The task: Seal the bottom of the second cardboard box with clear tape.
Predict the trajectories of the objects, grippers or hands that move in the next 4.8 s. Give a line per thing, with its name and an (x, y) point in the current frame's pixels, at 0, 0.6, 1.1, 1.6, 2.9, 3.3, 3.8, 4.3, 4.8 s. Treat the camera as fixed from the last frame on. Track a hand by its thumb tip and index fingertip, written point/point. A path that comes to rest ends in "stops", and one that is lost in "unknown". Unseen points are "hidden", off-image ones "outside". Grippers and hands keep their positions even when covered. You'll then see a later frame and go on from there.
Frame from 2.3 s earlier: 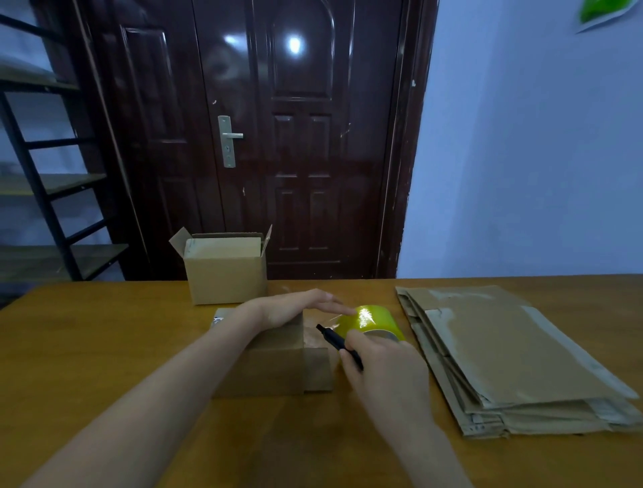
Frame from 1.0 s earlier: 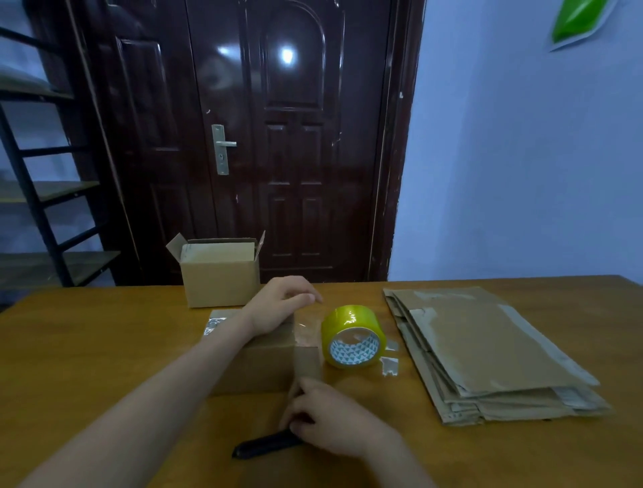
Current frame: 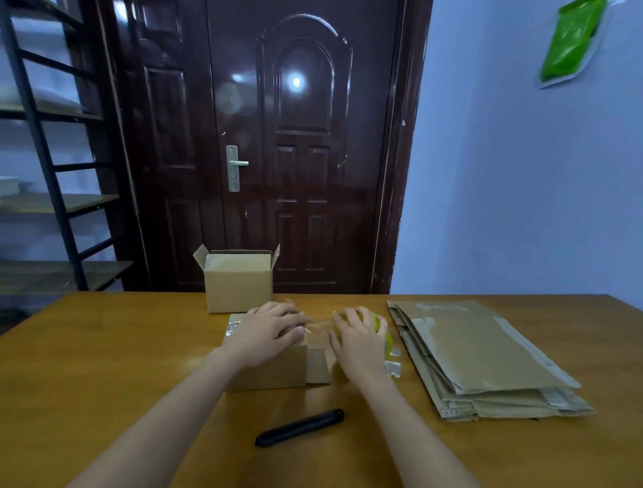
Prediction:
small cardboard box: (267, 360) (269, 362) (264, 355) (253, 344) (253, 333) (255, 335) (265, 311) (289, 276) (305, 272)
yellowish roll of clear tape: (370, 337) (369, 342) (366, 337) (365, 343) (360, 370) stops
left hand: (304, 328)/(313, 315) (314, 336)/(312, 342) (315, 343)/(309, 338) (301, 340)/(312, 298) (229, 277)/(220, 270) (228, 305)/(231, 307) (231, 315)/(225, 293) (254, 296)/(243, 275) (279, 300)/(261, 297)
right hand: (328, 339)/(333, 324) (339, 323)/(339, 307) (335, 328)/(335, 315) (341, 323)/(336, 317) (331, 304)/(325, 311) (285, 305)/(280, 315) (298, 310)/(301, 280) (322, 303)/(330, 267) (336, 279)/(340, 264)

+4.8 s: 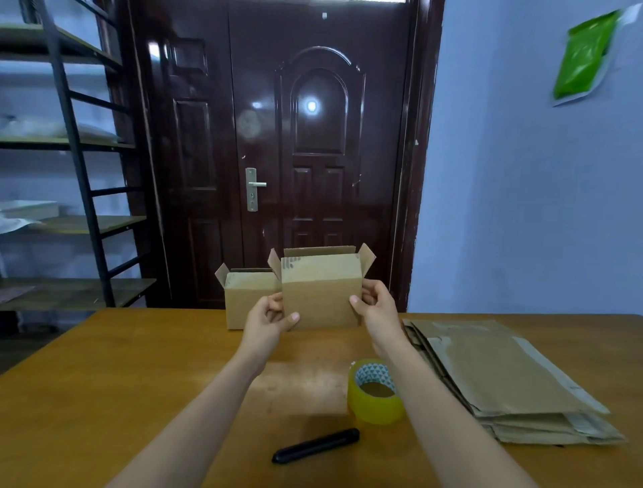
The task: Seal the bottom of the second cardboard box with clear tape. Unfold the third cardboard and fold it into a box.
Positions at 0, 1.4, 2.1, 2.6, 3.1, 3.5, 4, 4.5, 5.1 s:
small cardboard box: (321, 290) (336, 295) (344, 298) stops
larger cardboard box with pale tape marks: (510, 373) (510, 373) (510, 373) (510, 373) (494, 372) (500, 373) (510, 350) (521, 282) (417, 249)
left hand: (296, 317)/(279, 314) (329, 318)/(307, 296) (314, 333)/(312, 307) (369, 331)/(368, 300) (454, 372)/(441, 344) (468, 376)/(451, 354) (461, 316)/(442, 302) (480, 282)/(478, 247) (383, 214)/(384, 214)
right hand: (352, 297)/(356, 283) (350, 313)/(356, 302) (379, 321)/(380, 310) (450, 325)/(449, 315) (539, 369)/(545, 358) (544, 369)/(558, 377) (567, 339)/(576, 354) (588, 284)/(586, 293) (432, 259)/(459, 193)

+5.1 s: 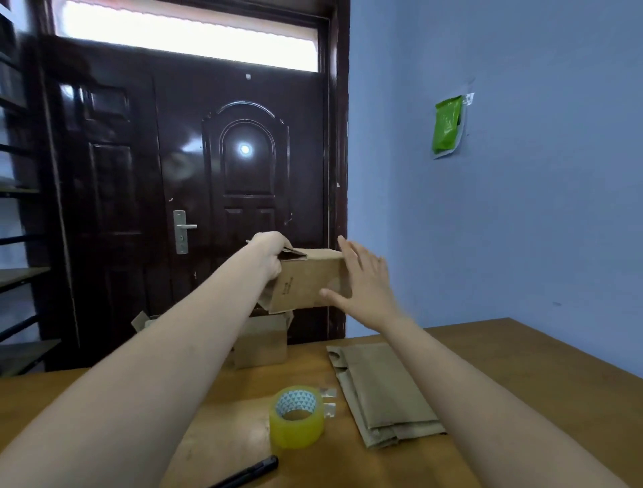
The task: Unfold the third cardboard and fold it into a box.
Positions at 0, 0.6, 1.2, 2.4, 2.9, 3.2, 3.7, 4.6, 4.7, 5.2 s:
larger cardboard box with pale tape marks: (311, 282) (258, 285) (217, 318) (188, 376) (192, 378) (192, 379) (188, 384) (187, 385) (186, 386) (182, 381)
left hand: (285, 254)/(288, 254) (237, 253)/(246, 258) (137, 258)/(148, 271) (148, 324)/(158, 334) (163, 343)/(144, 324) (164, 346)/(158, 322) (155, 341)/(158, 344) (153, 341)/(157, 347) (153, 342)/(156, 349) (145, 322)/(146, 314)
right hand: (318, 289)/(338, 235) (260, 314)/(278, 246) (242, 318)/(275, 273) (209, 358)/(228, 321) (229, 337)/(243, 312) (226, 337)/(236, 310) (228, 333)/(228, 330) (227, 331)/(225, 331) (228, 331)/(225, 331) (235, 317)/(234, 306)

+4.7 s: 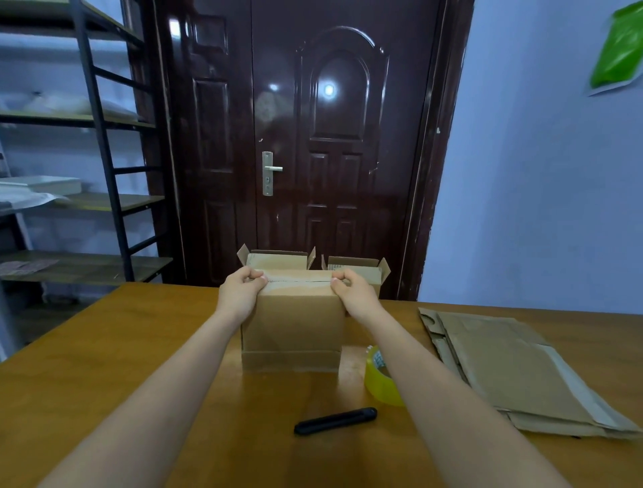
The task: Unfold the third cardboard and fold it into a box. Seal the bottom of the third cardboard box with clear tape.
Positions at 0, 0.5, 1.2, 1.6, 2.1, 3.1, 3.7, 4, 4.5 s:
yellowish roll of clear tape: (389, 376) (389, 376) (389, 376) (396, 374) (428, 337) (387, 248) (416, 265) (416, 270) (410, 270)
left hand: (263, 274)/(266, 282) (259, 254)/(258, 247) (394, 393)/(361, 383) (374, 382)/(375, 393) (395, 311)/(399, 322) (249, 200)/(246, 203) (251, 227)/(254, 238) (258, 250)/(262, 259) (255, 248)/(258, 263)
right hand: (333, 277)/(329, 276) (344, 263)/(341, 251) (412, 360)/(404, 362) (402, 390)/(406, 390) (423, 312)/(443, 325) (399, 214)/(403, 232) (386, 238)/(414, 247) stops

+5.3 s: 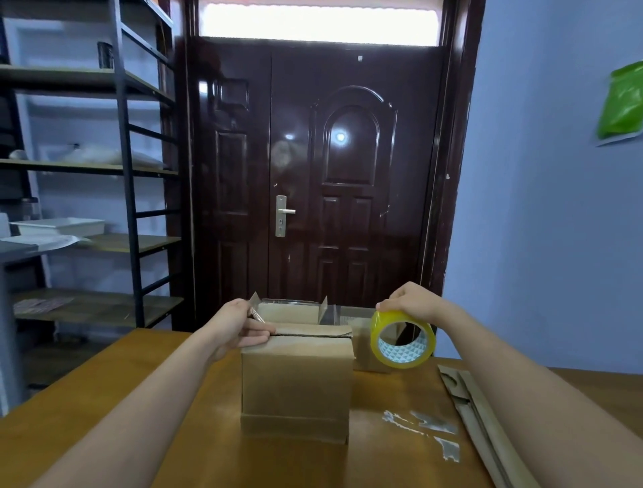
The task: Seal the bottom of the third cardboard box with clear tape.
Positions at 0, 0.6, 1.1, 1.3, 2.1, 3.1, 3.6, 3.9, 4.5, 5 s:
yellowish roll of clear tape: (402, 337) (391, 361) (382, 372) (383, 373) (379, 376) (380, 375) (380, 378) (379, 381) (377, 383) (382, 401)
left hand: (248, 310)/(261, 312) (246, 313)/(260, 316) (244, 314)/(248, 318) (243, 319)/(245, 324) (245, 334)/(252, 347) (278, 290)/(275, 272) (330, 334)/(347, 316) (364, 355)/(361, 336) (357, 355)/(360, 350) (356, 356)/(360, 345)
right hand: (373, 306)/(400, 312) (362, 332)/(379, 341) (354, 341)/(376, 347) (355, 341)/(375, 349) (354, 341)/(373, 354) (354, 345)/(369, 348) (353, 346)/(369, 351) (356, 346)/(373, 356) (379, 341)/(377, 368) (373, 358)/(379, 382)

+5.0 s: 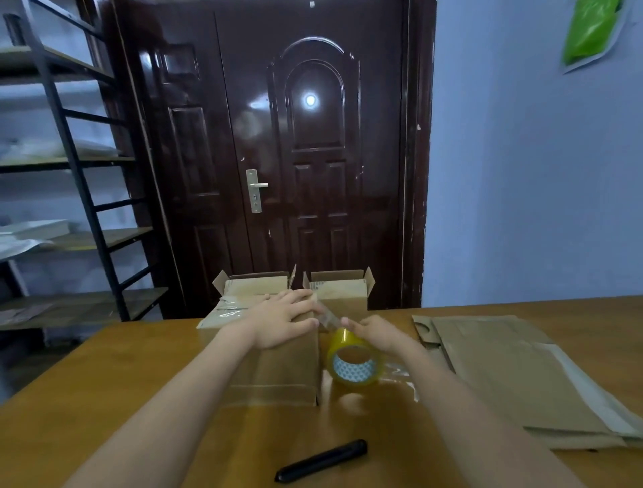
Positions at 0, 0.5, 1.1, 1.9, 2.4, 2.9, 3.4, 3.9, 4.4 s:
black utility knife: (321, 461) (321, 461) (319, 471) (351, 346) (338, 343) (350, 369) (294, 480) (300, 473) (300, 473)
left hand: (318, 319)/(323, 308) (319, 319)/(327, 308) (320, 320)/(325, 306) (321, 323)/(325, 300) (319, 322)/(323, 298) (319, 321)/(324, 299) (318, 311)/(324, 297) (315, 302)/(321, 298) (314, 304)/(323, 300)
right hand: (339, 319)/(350, 341) (370, 360)/(370, 349) (322, 453)/(313, 442) (352, 336)/(346, 339) (339, 336)/(333, 336) (356, 371)/(347, 369) (300, 468)/(288, 448) (319, 334)/(332, 307) (360, 314)/(354, 324)

